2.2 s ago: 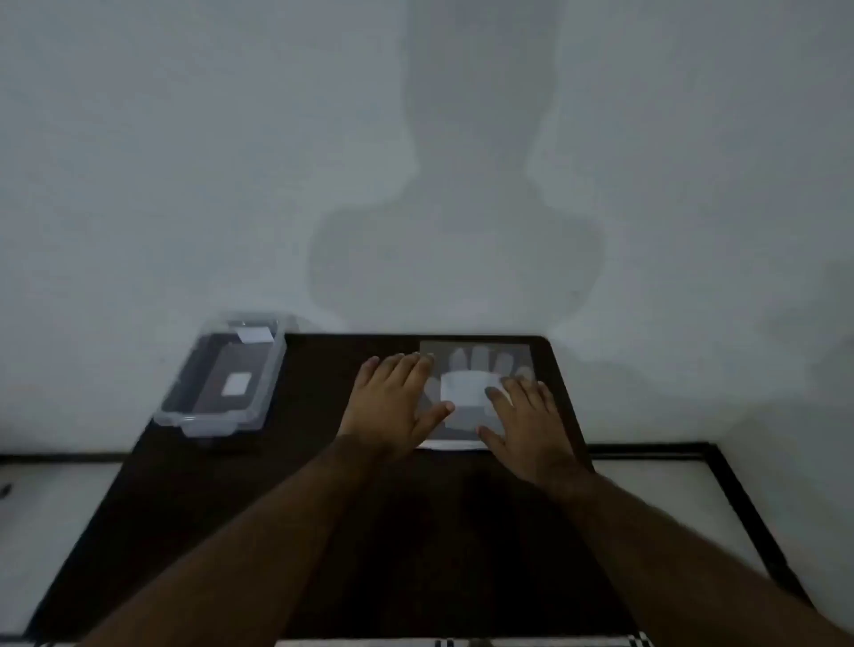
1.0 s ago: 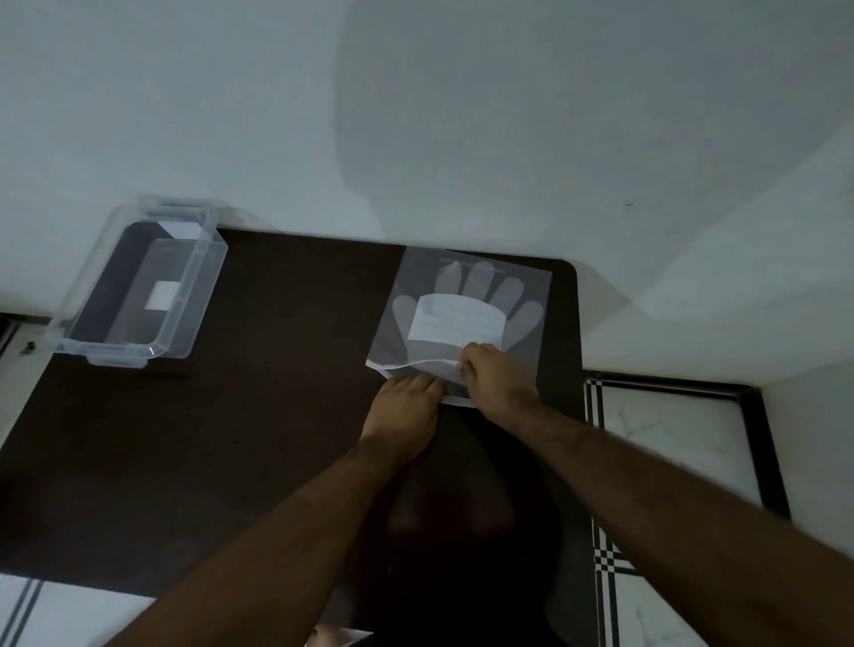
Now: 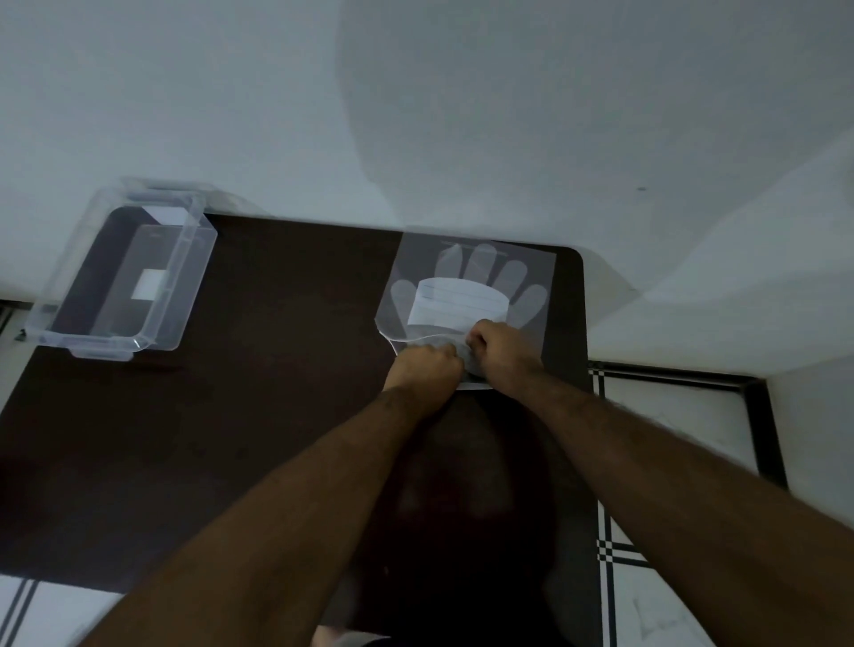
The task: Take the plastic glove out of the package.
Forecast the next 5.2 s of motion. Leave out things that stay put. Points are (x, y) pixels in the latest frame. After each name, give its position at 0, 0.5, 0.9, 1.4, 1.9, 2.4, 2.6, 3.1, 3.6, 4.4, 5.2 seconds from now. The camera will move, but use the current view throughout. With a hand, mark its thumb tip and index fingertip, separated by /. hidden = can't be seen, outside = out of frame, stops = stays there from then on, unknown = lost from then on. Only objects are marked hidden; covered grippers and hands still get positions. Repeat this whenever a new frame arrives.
translucent zip bag package with white label: (467, 308) (463, 312) (455, 318) (455, 321) (440, 341) stops
clear plastic glove: (466, 304) (462, 312) (445, 350) (435, 436) (412, 490) (406, 507) (405, 512) (399, 511) (404, 504) stops
left hand: (451, 364)/(447, 362) (447, 374)/(448, 358) (440, 414)/(442, 399) (408, 526)/(407, 514) (374, 589)/(375, 588) (355, 624)/(356, 614) (356, 628)/(359, 613) (312, 631)/(317, 595) (272, 602)/(279, 579) (301, 594)/(309, 583) (303, 592)/(305, 583)
right hand: (471, 338)/(471, 348) (461, 327)/(462, 312) (458, 337)/(456, 312) (454, 345)/(459, 309) (385, 478)/(376, 447) (380, 478)/(375, 420) (386, 492)/(387, 431) (337, 603)/(355, 556) (298, 618)/(327, 603) (315, 592)/(321, 599) (335, 570)/(335, 574)

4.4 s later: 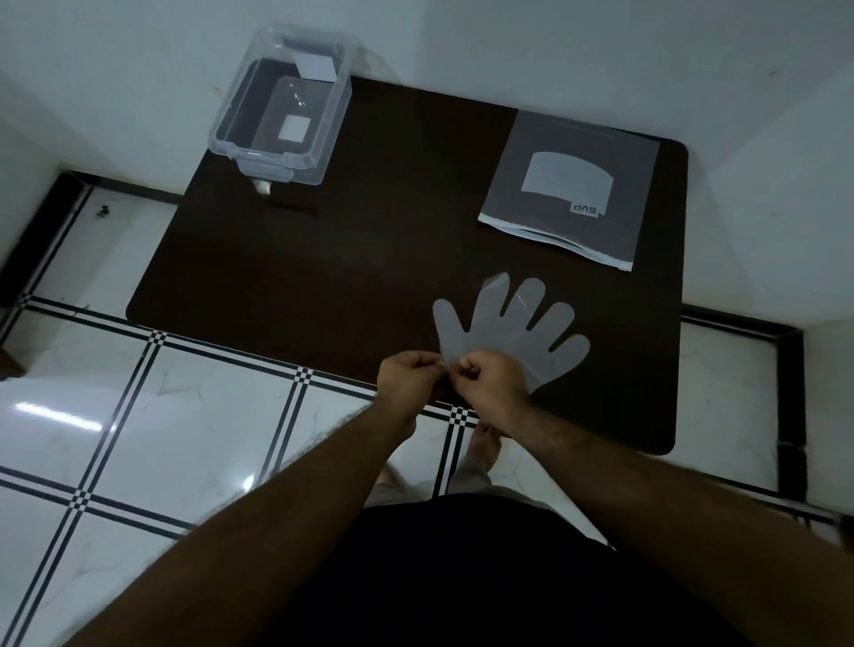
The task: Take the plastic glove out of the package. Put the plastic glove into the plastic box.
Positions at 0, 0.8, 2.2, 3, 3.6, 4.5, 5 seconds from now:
clear plastic glove: (507, 340) (505, 340) (517, 337) (591, 304) (760, 128) outside outside
clear plastic glove: hidden hidden (477, 365) (499, 359) (500, 319) stops
left hand: (442, 371)/(448, 365) (439, 374)/(442, 366) (472, 385)/(481, 368) (506, 367)/(504, 356) (718, 67)/outside outside outside
right hand: (451, 374)/(455, 379) (470, 356)/(470, 359) (542, 330)/(537, 328) (608, 265)/(602, 264) outside outside outside

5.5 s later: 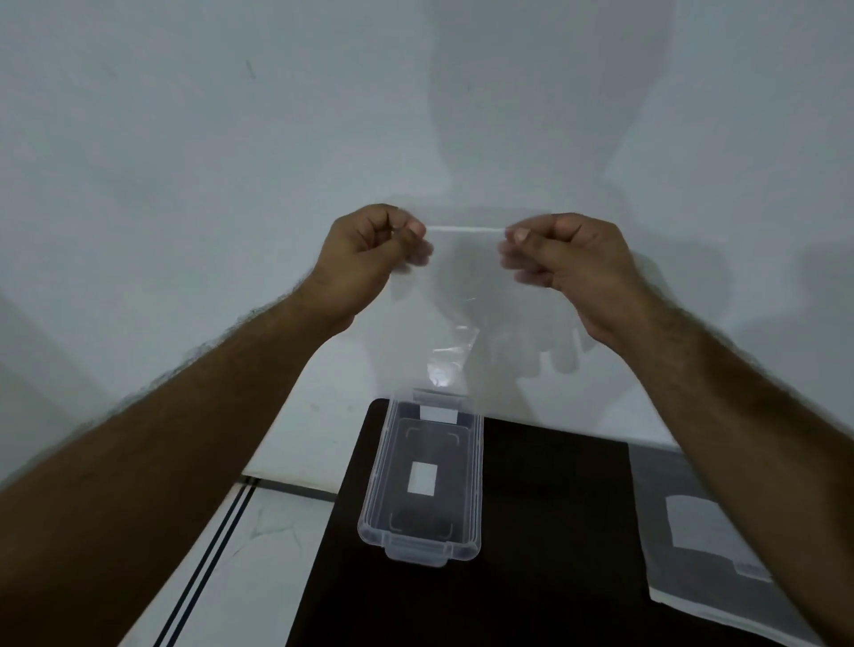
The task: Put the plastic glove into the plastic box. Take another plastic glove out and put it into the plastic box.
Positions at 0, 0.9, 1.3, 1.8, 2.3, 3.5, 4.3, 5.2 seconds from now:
clear plastic glove: (467, 304) (430, 450) (428, 466) (423, 473) (423, 469) (423, 469) (425, 477) (425, 477)
left hand: (414, 233)/(418, 241) (395, 480)/(398, 476) (391, 499)/(395, 498) (402, 505)/(391, 498) (407, 517)/(387, 505) (406, 504)/(396, 490) (436, 545)/(410, 531) outside
right hand: (520, 237)/(513, 236) (463, 485)/(456, 483) (451, 524)/(442, 508) (448, 519)/(439, 502) (437, 524)/(431, 511) (436, 525)/(421, 506) (464, 557)/(451, 543) outside

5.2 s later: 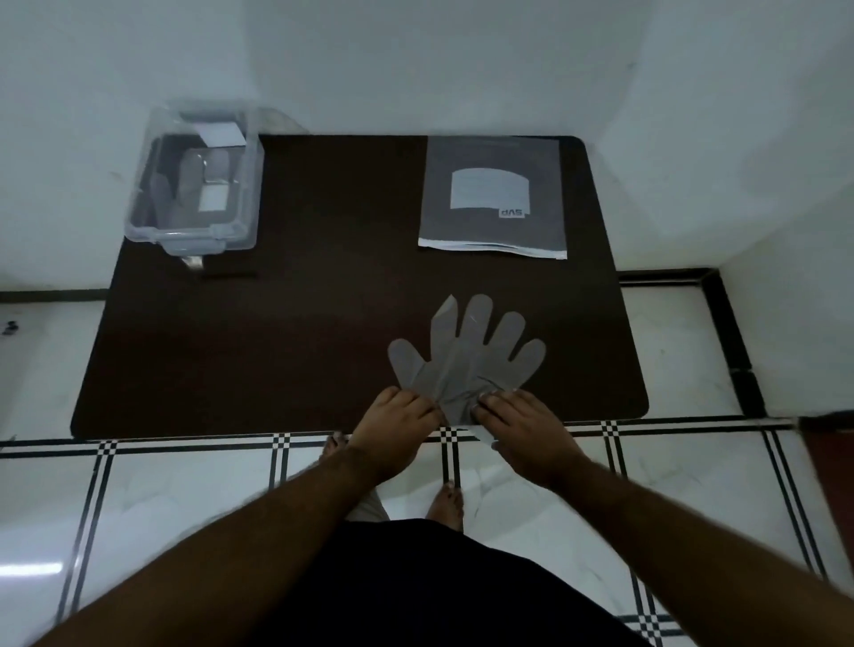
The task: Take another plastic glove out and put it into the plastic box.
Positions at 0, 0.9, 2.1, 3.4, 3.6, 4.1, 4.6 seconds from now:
clear plastic glove: (466, 363) (519, 259) (553, 81) outside outside outside outside
left hand: (420, 436)/(439, 417) (413, 263)/(447, 265) (351, 100)/(361, 100) outside outside outside outside
right hand: (503, 464)/(483, 419) (537, 170)/(526, 184) outside outside outside outside outside

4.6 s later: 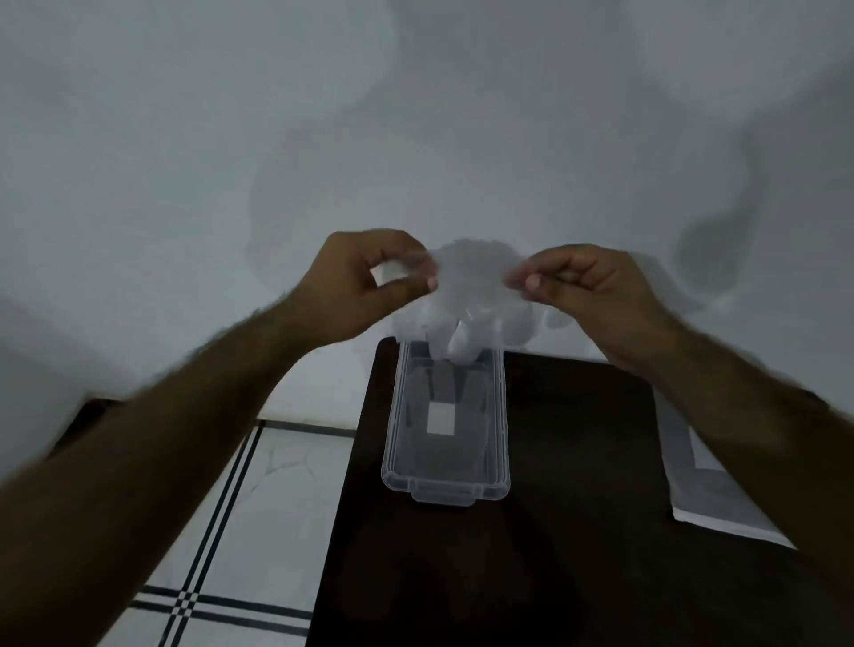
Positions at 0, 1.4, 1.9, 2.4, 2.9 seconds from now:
clear plastic glove: (467, 300) (449, 410) stops
left hand: (429, 280)/(429, 271) (422, 450)/(424, 437) (434, 412)/(425, 404) (420, 392)/(415, 374) (414, 418)/(421, 411)
right hand: (531, 287)/(521, 274) (479, 463)/(468, 451) (469, 465)/(443, 446) (472, 468)/(442, 449) (466, 472)/(438, 457)

